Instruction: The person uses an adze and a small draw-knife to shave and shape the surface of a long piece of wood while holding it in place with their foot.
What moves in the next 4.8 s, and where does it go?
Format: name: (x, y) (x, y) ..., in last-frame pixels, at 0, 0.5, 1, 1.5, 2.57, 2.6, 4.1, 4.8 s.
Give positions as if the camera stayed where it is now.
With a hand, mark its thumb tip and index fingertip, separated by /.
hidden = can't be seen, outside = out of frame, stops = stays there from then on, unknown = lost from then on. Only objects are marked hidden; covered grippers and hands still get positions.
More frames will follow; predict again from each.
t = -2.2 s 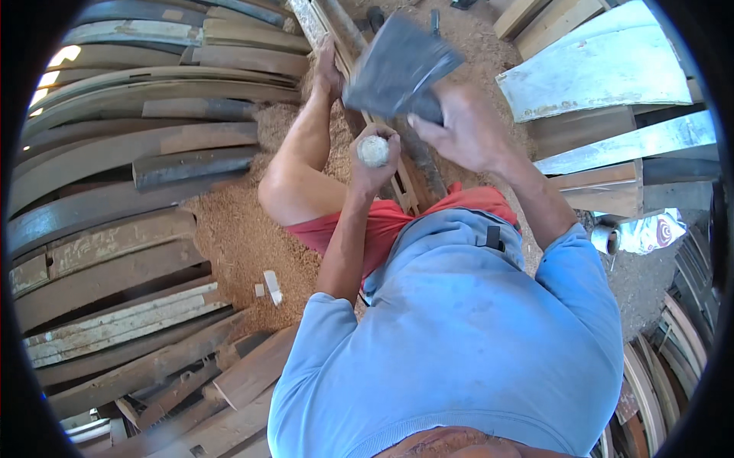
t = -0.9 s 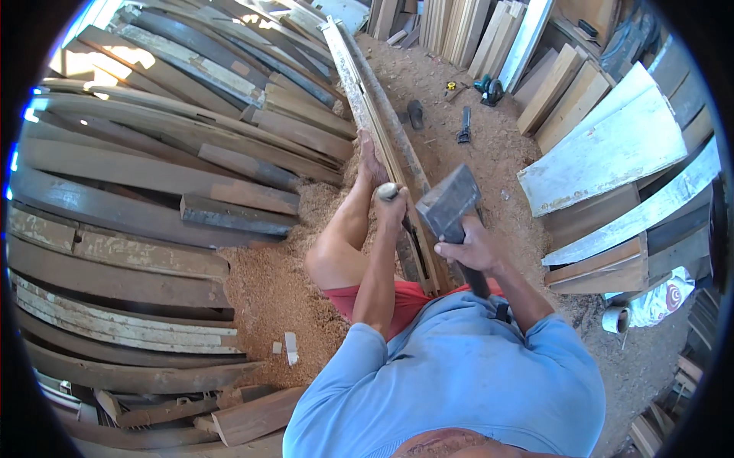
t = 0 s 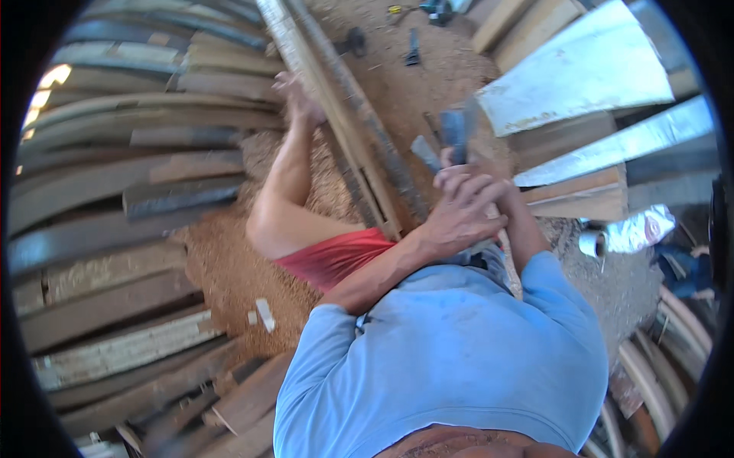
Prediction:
dark metal hatchet: (456, 137) (493, 148) (457, 125) (466, 125) (441, 153) (440, 152) (485, 126) (495, 156)
wooden-handled chisel: (442, 169) (497, 198) (465, 165) (447, 116) (433, 163) (433, 164) (462, 94) (464, 126)
long grooved wooden panel: (338, 120) (340, 107) (337, 100) (332, 102) (278, 206) (278, 204) (327, 79) (344, 101)
left hand: (490, 226)/(499, 218) (375, 182)/(353, 170) (375, 180)/(352, 169) (370, 201)/(345, 188) (381, 255)/(367, 255) (380, 254)/(367, 254) (371, 175)/(350, 167) (377, 171)/(355, 164)
right hand: (448, 173)/(451, 168) (492, 173)/(498, 172) (467, 147)/(470, 144) (460, 132)/(463, 134) (431, 154)/(441, 160) (430, 154)/(440, 160) (468, 131)/(467, 128) (474, 165)/(471, 159)

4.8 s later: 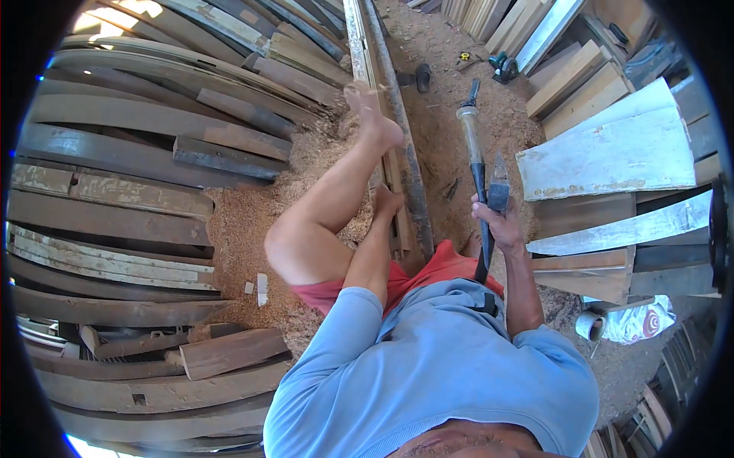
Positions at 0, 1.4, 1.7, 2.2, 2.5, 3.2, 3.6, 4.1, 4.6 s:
dark metal hatchet: (498, 202) (474, 206) (481, 158) (507, 115) (481, 101) (416, 91) (421, 144) (458, 176) (463, 177)
wooden-handled chisel: (477, 169) (356, 172) (351, 176) (351, 172) (364, 178) (370, 204) (367, 174) (374, 178) (371, 208)
long grooved wooden panel: (388, 126) (367, 166) stops
left hand: (399, 195)/(383, 184) (357, 149)/(353, 143) (363, 159)/(352, 152) (370, 156)/(366, 164) (383, 171)/(379, 173) (393, 197)/(387, 197) (389, 175)/(387, 168) (394, 179)/(393, 176) (390, 204)/(387, 200)
right hand: (476, 205)/(476, 200) (462, 218)/(464, 215) (457, 187)/(465, 183) (474, 117)/(480, 102) (489, 73)/(480, 70) (394, 88)/(401, 69) (408, 185)/(415, 177) (436, 200)/(442, 202) (439, 201)/(446, 203)

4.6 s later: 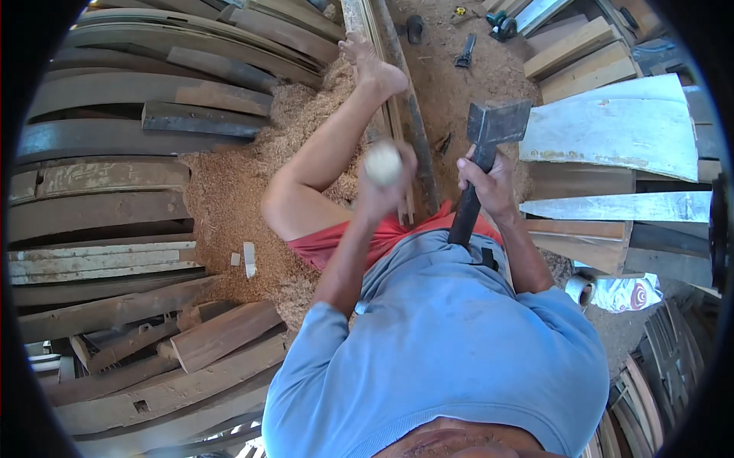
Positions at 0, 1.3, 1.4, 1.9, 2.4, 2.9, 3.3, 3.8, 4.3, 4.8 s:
dark metal hatchet: (490, 137) (571, 94) (576, 92) (586, 91) (561, 40) (522, 2) (426, 57) (469, 168) (470, 168) (462, 144)
wooden-handled chisel: (383, 166) (348, 85) (348, 85) (360, 91) (394, 124) (388, 130) (384, 116) (370, 86) (383, 103) (339, 95)
left hand: (407, 161)/(402, 157) (383, 73)/(373, 68) (378, 72)/(370, 76) (391, 84)/(381, 86) (416, 123)/(405, 125) (413, 119)/(403, 121) (410, 111)/(402, 110) (395, 73)/(385, 66) (383, 49)/(375, 49) (362, 76)/(350, 72)
right hand: (462, 161)/(469, 164) (510, 109)/(518, 92) (516, 101)/(525, 81) (525, 97)/(534, 76) (484, 64)/(491, 53) (474, 46)/(479, 32) (442, 101)/(449, 84) (436, 160)/(446, 159) (434, 157)/(444, 157) (430, 152)/(441, 151)

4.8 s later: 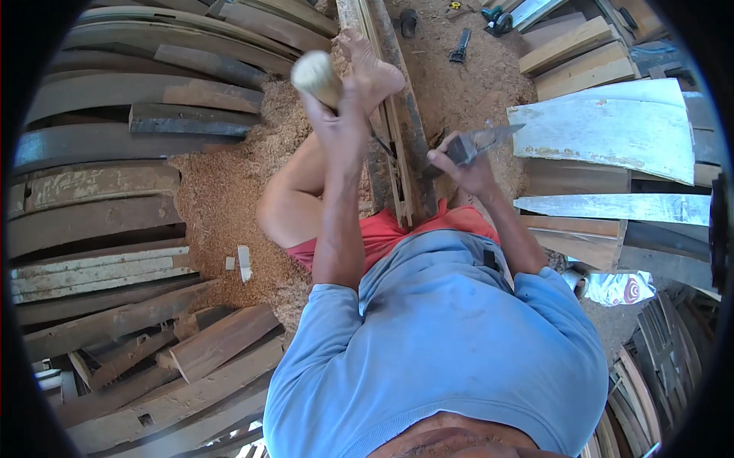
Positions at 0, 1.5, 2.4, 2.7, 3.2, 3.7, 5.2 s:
dark metal hatchet: (464, 149) (455, 51) (419, 58) (445, 151) (452, 142) (451, 150) (464, 147)
wooden-handled chisel: (338, 101) (368, 89) (369, 84) (381, 83) (371, 85) (376, 81) (379, 81)
left hand: (363, 80)/(350, 75) (378, 55)/(369, 57) (384, 70)/(376, 68) (388, 63)/(381, 63) (378, 60)/(365, 60) (383, 67)/(349, 62) (385, 66)/(354, 55)
right hand: (432, 157)/(442, 155) outside (412, 99)/(423, 88) (413, 157)/(425, 151) (422, 149)/(432, 144) (418, 156)/(429, 150) (432, 147)/(442, 144)

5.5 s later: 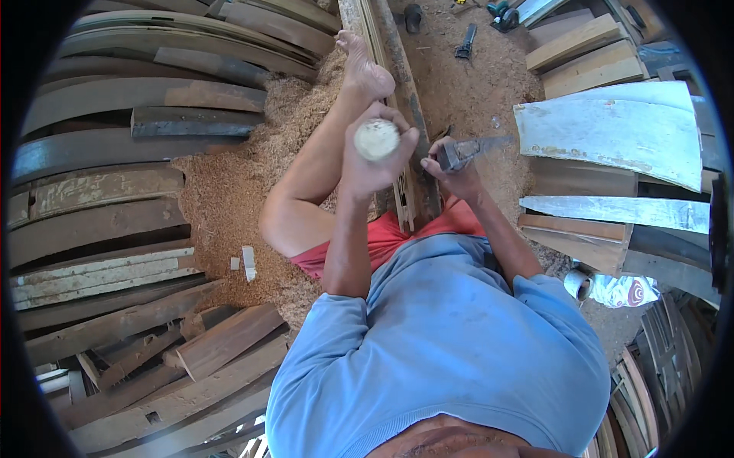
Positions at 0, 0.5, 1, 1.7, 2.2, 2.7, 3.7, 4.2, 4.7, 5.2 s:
dark metal hatchet: (455, 156) (504, 109) (640, 157) (689, 208) (642, 279) (622, 243) (532, 124) (559, 209) (472, 163) (473, 140)
wooden-handled chisel: (377, 142) (348, 161) (392, 191) (402, 199) (387, 209) (385, 209) (375, 160) (401, 283) (391, 271) (398, 279)
left hand: (406, 130)/(393, 122) (380, 141)/(367, 141) (415, 180)/(406, 184) (412, 173)/(406, 173) (404, 186)/(397, 185) (407, 186)/(397, 187) (407, 154)/(398, 153) (426, 262)/(420, 263) (421, 251)/(413, 253) (416, 300)/(417, 290)
right hand: (425, 160)/(434, 155) (450, 133)/(462, 125) (507, 157)/(519, 129) (607, 141)/(637, 128) (549, 206)/(603, 163) (503, 195)/(546, 152) (470, 170)/(481, 136) (455, 221)/(474, 206) (440, 203)/(442, 172) (428, 195)/(429, 162)

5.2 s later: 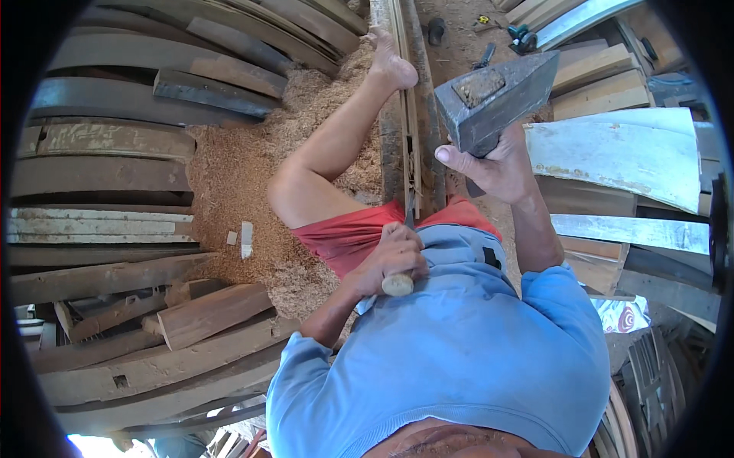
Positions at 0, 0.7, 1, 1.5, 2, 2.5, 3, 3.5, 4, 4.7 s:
dark metal hatchet: (487, 109) (533, 43) (511, 21) (470, 14) outside (460, 21) (453, 73) (468, 115) (471, 110) (464, 44)
wooden-handled chisel: (403, 254) (375, 78) (400, 81) (399, 84) (403, 88) (395, 96) (397, 93) (393, 87) (400, 92) (408, 94)
left hand: (418, 278)/(420, 266) (399, 50)/(388, 55) (422, 70)/(413, 73) (406, 61)/(400, 60) (412, 70)/(409, 69) (409, 72)/(406, 72) (415, 83)/(399, 80) (408, 79)/(379, 61) (407, 69)/(364, 51) (413, 72)/(376, 57)
right hand: (445, 154)/(447, 127) (480, 62)/(491, 59) (459, 37)/(470, 35) (433, 3)/outside (433, 11)/(444, 11) (424, 10)/(433, 9) (431, 97)/(439, 92) (434, 116)/(442, 113) (440, 109)/(447, 108) (427, 11)/(439, 1)

